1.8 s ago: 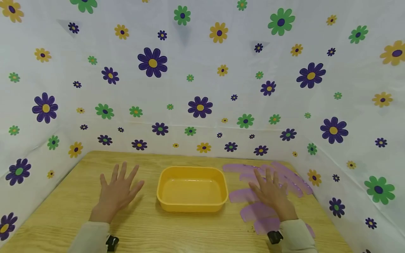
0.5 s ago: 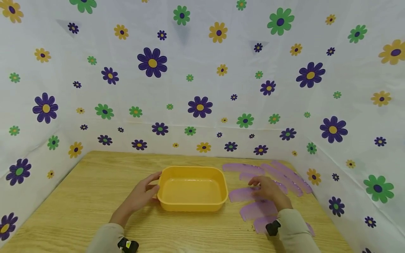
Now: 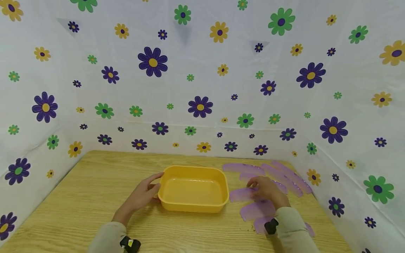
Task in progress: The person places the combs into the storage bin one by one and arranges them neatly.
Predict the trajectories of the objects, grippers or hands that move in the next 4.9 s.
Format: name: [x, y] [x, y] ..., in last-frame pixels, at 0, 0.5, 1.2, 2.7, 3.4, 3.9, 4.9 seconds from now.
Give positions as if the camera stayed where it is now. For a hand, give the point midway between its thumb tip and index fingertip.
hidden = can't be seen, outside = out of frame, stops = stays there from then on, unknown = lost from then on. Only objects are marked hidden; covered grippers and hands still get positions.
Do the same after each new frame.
translucent purple comb: [250, 194] [251, 194] [252, 192] [249, 173] [243, 168] [233, 172] [216, 174]
right hand: [249, 190] [248, 190] [250, 186] [246, 163] [241, 159] [232, 162] [217, 166]

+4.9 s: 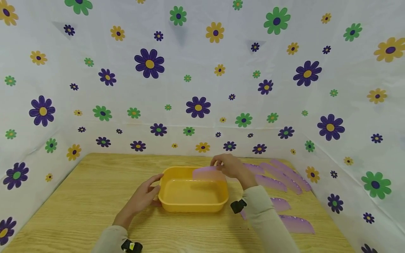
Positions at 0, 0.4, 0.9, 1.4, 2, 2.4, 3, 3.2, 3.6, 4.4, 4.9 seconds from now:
translucent purple comb: [215, 174] [206, 176] [200, 179] [194, 184] [192, 191] [191, 194] [192, 197] stops
right hand: [216, 166] [209, 168] [202, 171] [195, 174] [193, 183] [194, 185] [192, 189] [193, 188] [200, 183] [219, 180] [234, 185]

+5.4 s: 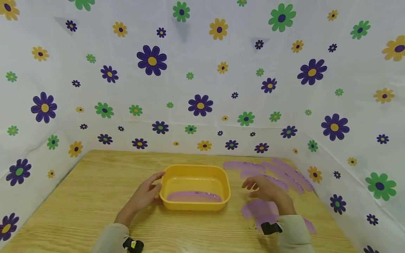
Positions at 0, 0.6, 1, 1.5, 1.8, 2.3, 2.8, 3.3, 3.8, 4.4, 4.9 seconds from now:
translucent purple comb: [264, 208] [264, 208] [264, 208] [266, 209] [267, 209] [264, 205] [265, 204] [265, 196] [256, 176] [236, 173] [223, 172]
right hand: [246, 191] [255, 195] [259, 198] [260, 201] [260, 201] [258, 197] [258, 192] [259, 184] [250, 167] [231, 163] [219, 163]

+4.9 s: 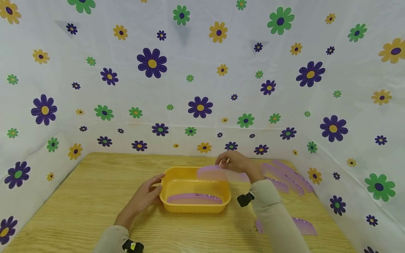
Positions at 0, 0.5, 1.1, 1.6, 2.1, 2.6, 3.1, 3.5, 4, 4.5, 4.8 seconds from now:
translucent purple comb: [223, 174] [210, 173] [198, 177] [195, 181] [193, 184] [194, 185] stops
right hand: [219, 165] [208, 164] [197, 168] [194, 172] [194, 176] [194, 176] [195, 173] [205, 175] [223, 179] [243, 185] [248, 188]

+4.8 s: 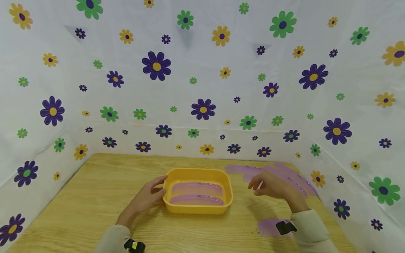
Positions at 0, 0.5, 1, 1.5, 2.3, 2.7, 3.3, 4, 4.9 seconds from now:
translucent purple comb: [283, 228] [283, 228] [283, 228] [283, 228] [288, 225] [288, 225] [283, 220] [270, 197] [256, 182]
right hand: [250, 190] [261, 197] [270, 204] [280, 212] [282, 219] [282, 219] [282, 212] [267, 189] [248, 173]

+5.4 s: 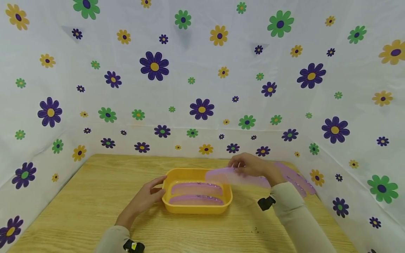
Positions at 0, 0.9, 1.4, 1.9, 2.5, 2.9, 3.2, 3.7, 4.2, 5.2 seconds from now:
translucent purple comb: [237, 177] [213, 178] [204, 182] [199, 188] [198, 192] [198, 193] [197, 194] [196, 200] stops
right hand: [231, 169] [211, 170] [204, 173] [199, 179] [196, 186] [198, 189] [198, 190] [199, 187] [210, 182] [250, 177]

